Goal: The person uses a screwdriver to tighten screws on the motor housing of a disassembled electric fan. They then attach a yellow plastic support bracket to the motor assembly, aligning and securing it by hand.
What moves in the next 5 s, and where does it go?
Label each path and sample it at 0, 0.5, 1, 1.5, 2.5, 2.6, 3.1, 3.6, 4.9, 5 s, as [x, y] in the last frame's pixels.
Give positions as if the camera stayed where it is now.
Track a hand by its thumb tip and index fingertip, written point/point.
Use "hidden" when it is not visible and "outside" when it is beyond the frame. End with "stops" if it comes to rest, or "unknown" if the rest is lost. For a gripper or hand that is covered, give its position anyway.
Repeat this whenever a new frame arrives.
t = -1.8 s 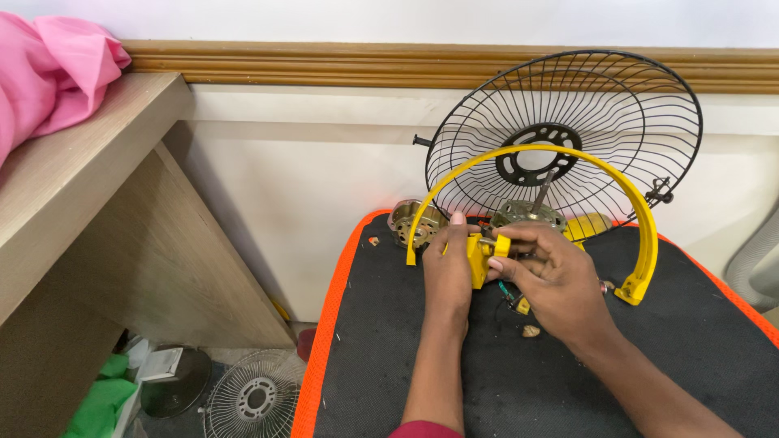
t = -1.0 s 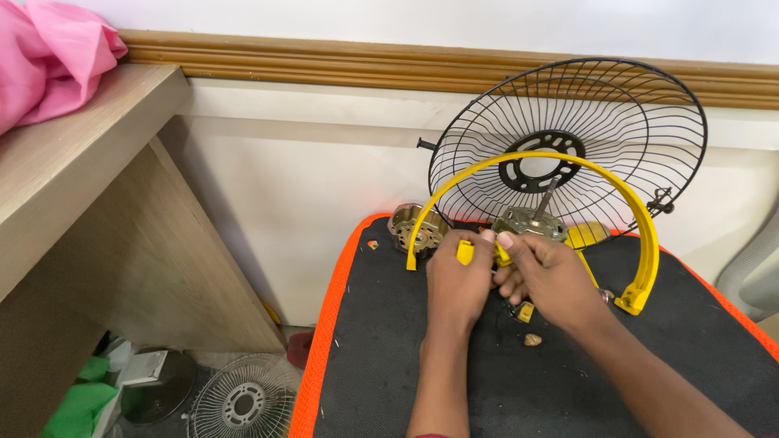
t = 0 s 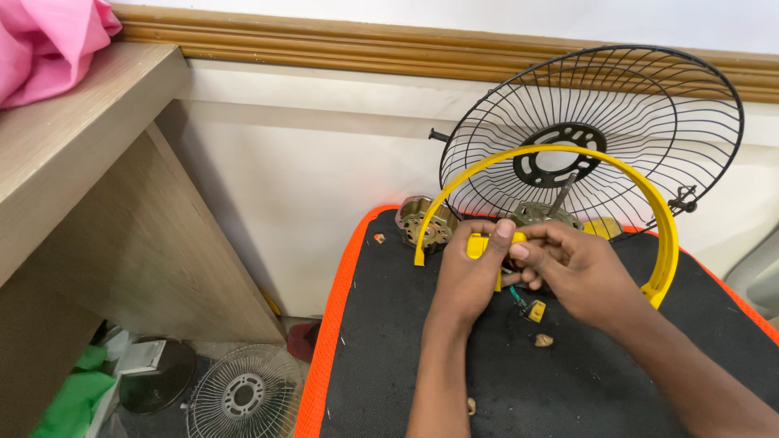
yellow plastic bracket block: [482, 252] [495, 257] [491, 257] [479, 259] [490, 259] [488, 259] [488, 262] [494, 264] [508, 266] [507, 264]
yellow knob screw: [519, 242] [533, 244] [540, 242] [516, 250] [522, 261] [521, 256] [521, 259] [525, 264] [535, 274] [536, 271]
left hand: [509, 220]/[504, 233] [536, 248]/[519, 236] [456, 211]/[493, 225] [434, 210]/[483, 232] [499, 224]/[502, 234] [495, 221]/[498, 232] [495, 220]/[500, 233] [505, 226]/[504, 235] [518, 226]/[522, 243] [518, 227]/[520, 244]
right hand: [519, 247]/[515, 246] [541, 219]/[541, 271] [537, 259]/[535, 223] [521, 268]/[513, 235] [523, 260]/[521, 249] [517, 271]/[520, 236] [515, 279]/[517, 239] [513, 285]/[519, 246] [524, 295]/[530, 259] [531, 287]/[530, 266]

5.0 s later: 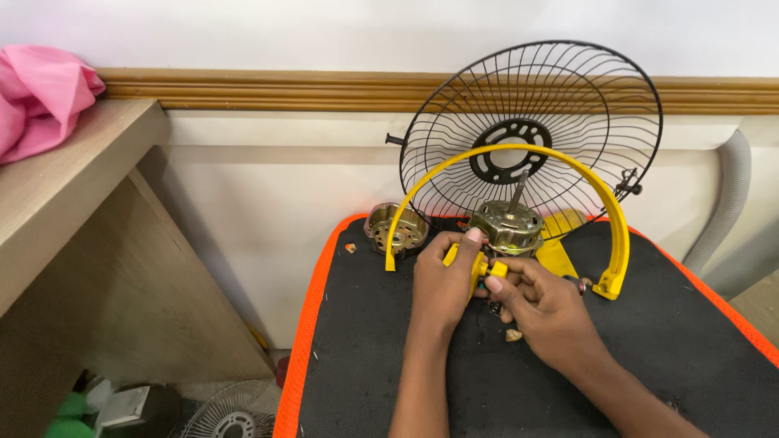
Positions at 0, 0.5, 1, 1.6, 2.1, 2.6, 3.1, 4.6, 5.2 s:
left hand: [475, 232]/[480, 247] [464, 237]/[472, 252] [458, 232]/[465, 247] [462, 231]/[467, 247] [468, 233]/[470, 250] [469, 232]/[473, 249] [476, 233]/[483, 250] [465, 235]/[472, 253] [466, 235]/[472, 253]
right hand: [494, 285]/[494, 268] [489, 284]/[490, 275] [482, 286]/[484, 267] [478, 291]/[483, 264] [483, 288]/[482, 263] [486, 283]/[486, 270] [496, 279]/[495, 271] [491, 282]/[486, 271] [495, 286]/[491, 271]

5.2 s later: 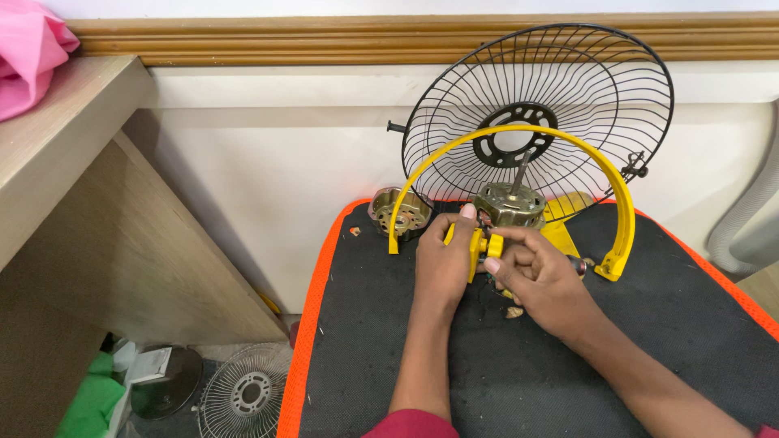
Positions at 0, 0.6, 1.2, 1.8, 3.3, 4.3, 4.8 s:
right hand: [500, 261]/[497, 244] [497, 262]/[497, 238] [502, 247]/[498, 255] [495, 258]/[493, 256] [485, 267]/[490, 243] [494, 252]/[494, 254] [496, 264]/[496, 239]

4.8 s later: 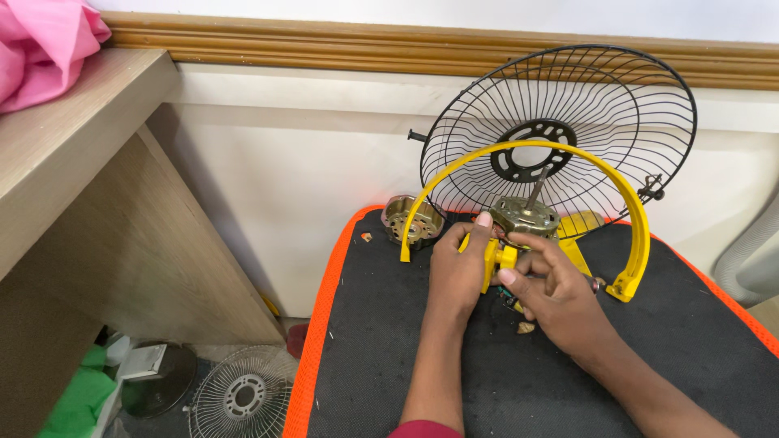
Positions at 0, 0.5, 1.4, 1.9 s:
left hand: [486, 213]/[492, 234] [487, 219]/[495, 237] [493, 228]/[499, 244] [498, 225]/[495, 242]
right hand: [512, 276]/[511, 252] [507, 274]/[508, 255] [510, 268]/[507, 267] [514, 286]/[513, 259]

